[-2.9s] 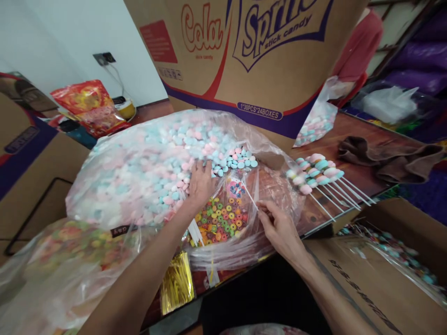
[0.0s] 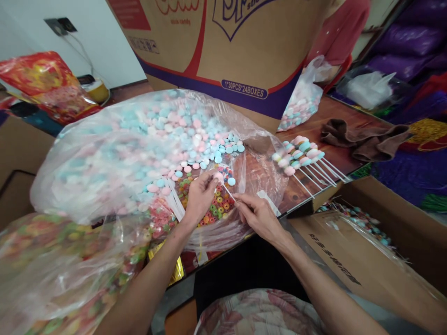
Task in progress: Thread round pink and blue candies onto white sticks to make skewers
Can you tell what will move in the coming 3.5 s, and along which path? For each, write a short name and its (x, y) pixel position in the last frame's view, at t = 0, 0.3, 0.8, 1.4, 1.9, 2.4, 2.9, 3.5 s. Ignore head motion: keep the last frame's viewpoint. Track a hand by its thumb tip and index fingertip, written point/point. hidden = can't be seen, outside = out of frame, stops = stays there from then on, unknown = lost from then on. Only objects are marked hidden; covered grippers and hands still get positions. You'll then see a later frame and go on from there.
white stick: (230, 194) (230, 197) (236, 209) (246, 200) (244, 201) (244, 202) (231, 205) (229, 208)
round pink candy: (219, 177) (222, 182) (232, 205) (242, 196) (240, 196) (241, 197) (228, 201) (234, 213)
red candy ring: hidden hidden hidden hidden hidden hidden (217, 192) (230, 209)
left hand: (220, 178)/(222, 173) (220, 184)/(224, 176) (226, 211)/(232, 198) (217, 187)/(222, 187) (227, 198)/(234, 197) (227, 196)/(234, 196) (221, 190)/(221, 188) (235, 204)/(234, 212)
right hand: (236, 202)/(228, 200) (235, 204)/(225, 200) (241, 213)/(230, 212) (253, 209)/(244, 204) (252, 210)/(243, 205) (252, 211)/(244, 206) (242, 215)/(231, 210) (240, 216)/(236, 223)

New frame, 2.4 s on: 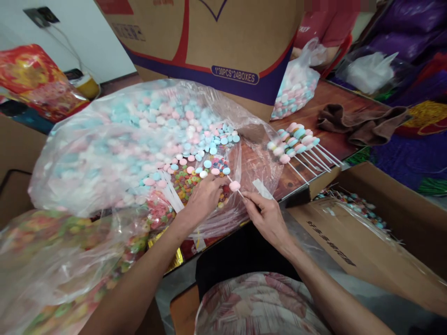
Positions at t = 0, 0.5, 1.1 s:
white stick: (238, 191) (224, 195) (222, 197)
round pink candy: (235, 186) (221, 191) (228, 201)
red candy ring: hidden (210, 182) (223, 198)
left hand: (221, 186)/(228, 186) (213, 180)/(214, 178) (227, 193)/(227, 201)
right hand: (245, 199)/(238, 196) (235, 203)/(225, 200) (233, 204)/(229, 211)

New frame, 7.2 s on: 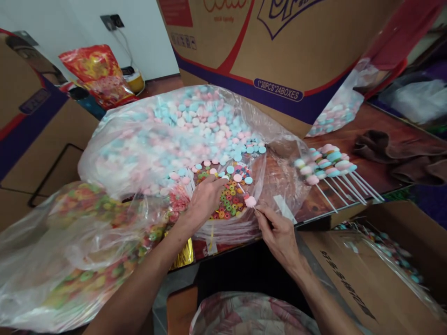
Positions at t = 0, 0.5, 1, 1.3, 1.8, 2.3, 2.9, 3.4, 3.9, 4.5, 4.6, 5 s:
white stick: (249, 199) (257, 201) (255, 201) (262, 197) (264, 196) (267, 194) (262, 196) (249, 197) (251, 200) (262, 195) stops
round pink candy: (250, 201) (258, 202) (256, 202) (262, 198) (264, 196) (268, 195) (264, 199) (252, 202) (252, 203) (265, 199) stops
red candy ring: (247, 196) (255, 197) (253, 198) (259, 194) (261, 191) (265, 190) (261, 193) (248, 197) (250, 198) (261, 194) stops
round pink and blue candy: hidden hidden hidden hidden hidden (249, 179) (244, 178) (238, 180) (244, 186) (258, 189) stops
left hand: (223, 185)/(229, 186) (228, 189)/(229, 192) (229, 192)/(232, 195) (233, 191)/(231, 196) (237, 174)/(238, 176) (247, 176)/(250, 177) (248, 181)/(246, 176) (243, 183)/(241, 174) (242, 188)/(249, 181) (239, 183)/(246, 177) (235, 180)/(242, 174) (227, 179)/(231, 179)
right hand: (260, 212)/(253, 208) (268, 212)/(261, 208) (266, 212)/(259, 210) (271, 209)/(264, 206) (272, 208)/(265, 207) (274, 207)/(267, 205) (266, 209)/(262, 204) (261, 213)/(253, 211) (259, 211)/(252, 215) (271, 207)/(265, 211) stops

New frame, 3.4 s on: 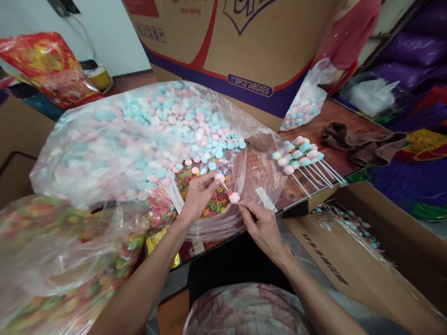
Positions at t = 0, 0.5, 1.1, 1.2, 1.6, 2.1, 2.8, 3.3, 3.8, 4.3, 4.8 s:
white stick: (231, 194) (233, 196) (243, 190) (245, 189) (245, 191) (242, 191) (242, 191) (233, 197) (230, 196) (230, 199) (232, 202)
round pink candy: (234, 197) (234, 199) (246, 194) (247, 193) (248, 194) (246, 195) (245, 196) (238, 202) (234, 200) (234, 203) (236, 205)
red candy ring: (230, 194) (232, 194) (242, 189) (244, 188) (244, 190) (242, 190) (242, 191) (234, 197) (231, 196) (230, 199) (232, 202)
round pink and blue candy: (219, 178) (225, 183) (239, 184) (241, 184) (242, 185) (239, 186) (239, 187) (229, 191) (227, 191) (225, 194) (230, 197)
orange candy ring: hidden hidden hidden hidden hidden hidden hidden (215, 180) (216, 181) (217, 185) (226, 192)
left hand: (224, 180)/(222, 171) (223, 185)/(230, 177) (220, 180)/(227, 174) (216, 177)/(223, 171) (209, 178)/(213, 177) (216, 177)/(218, 178) (218, 182)/(222, 180) (216, 180)/(218, 174) (219, 180)/(221, 177) (220, 182)/(218, 179) (229, 186)/(224, 183)
right hand: (243, 207)/(236, 206) (241, 206)/(235, 211) (252, 200)/(247, 204) (253, 200)/(248, 204) (254, 200)/(249, 203) (252, 202)/(247, 202) (252, 201)/(247, 202) (247, 208)/(241, 209) (241, 206)/(236, 209) (241, 209)/(236, 211) (242, 209)/(237, 213)

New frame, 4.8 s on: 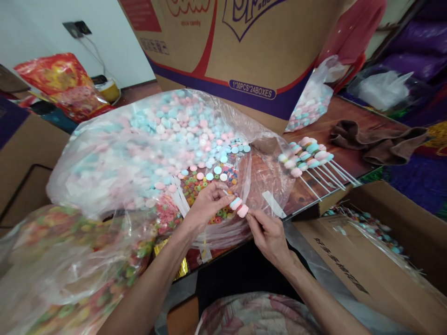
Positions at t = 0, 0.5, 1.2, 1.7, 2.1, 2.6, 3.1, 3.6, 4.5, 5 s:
white stick: (239, 207) (244, 197) (242, 198) (241, 198) (239, 202) (239, 200) (240, 200) (241, 199) (287, 173) (302, 178)
round pink candy: (242, 211) (247, 202) (245, 203) (245, 202) (242, 206) (243, 204) (244, 205) (244, 203) (290, 178) (296, 172)
red candy ring: (239, 207) (244, 197) (242, 198) (241, 198) (239, 201) (239, 200) (240, 200) (241, 198) (290, 172) hidden
round pink and blue candy: (236, 203) (240, 192) (239, 193) (238, 193) (234, 196) (236, 196) (237, 195) (237, 195) (284, 167) (290, 164)
orange candy ring: (232, 198) (237, 186) (236, 187) (235, 188) (230, 191) (231, 190) (234, 190) (235, 190) (283, 160) hidden
round pale blue and white candy: hidden hidden (217, 170) (216, 172) (220, 179) (224, 181) (228, 183) (232, 185) (275, 156) (283, 158)
left hand: (235, 192)/(229, 189) (221, 177)/(226, 171) (214, 173)/(219, 170) (221, 173)/(217, 173) (227, 181)/(223, 174) (229, 182)/(225, 175) (230, 186)/(230, 179) (230, 187)/(234, 184) (233, 178)/(230, 172) (189, 181)/(191, 184)
right hand: (249, 215)/(244, 219) (255, 208)/(249, 209) (252, 208)/(248, 209) (252, 209)/(247, 209) (250, 212)/(245, 212) (250, 211)/(245, 211) (251, 209)/(246, 213) (251, 208)/(247, 213) (304, 187)/(291, 183) (314, 173)/(313, 166)

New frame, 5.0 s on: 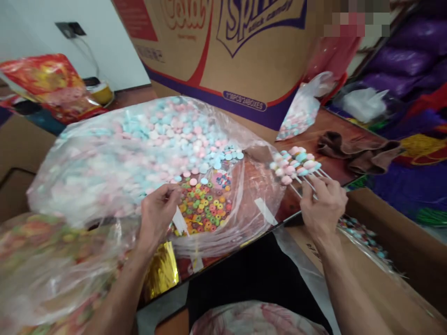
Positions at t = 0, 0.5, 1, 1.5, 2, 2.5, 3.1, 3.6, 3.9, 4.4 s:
white stick: hidden hidden hidden (183, 225) (246, 201) (234, 191) (227, 195) (221, 202) (229, 207) (243, 202)
round pastel candy: hidden hidden hidden hidden (203, 179) (204, 185) (219, 181) (214, 190) (226, 202) (241, 199)
left hand: (180, 189)/(182, 191) (191, 178)/(195, 182) (185, 182)/(188, 176) (202, 180)/(199, 175) (204, 180)/(204, 181) (203, 186)/(207, 181) (223, 184)/(221, 177) (215, 193)/(217, 186) (220, 205)/(226, 194) (217, 193)/(223, 190)
right hand: (302, 181)/(302, 175) (189, 226)/(190, 230) (188, 229)/(182, 226) (194, 230)/(188, 228) (267, 216)/(265, 221) (247, 200)/(245, 202) (236, 201)/(227, 202) (225, 205)/(218, 211) (232, 206)/(227, 214) (248, 206)/(242, 211)

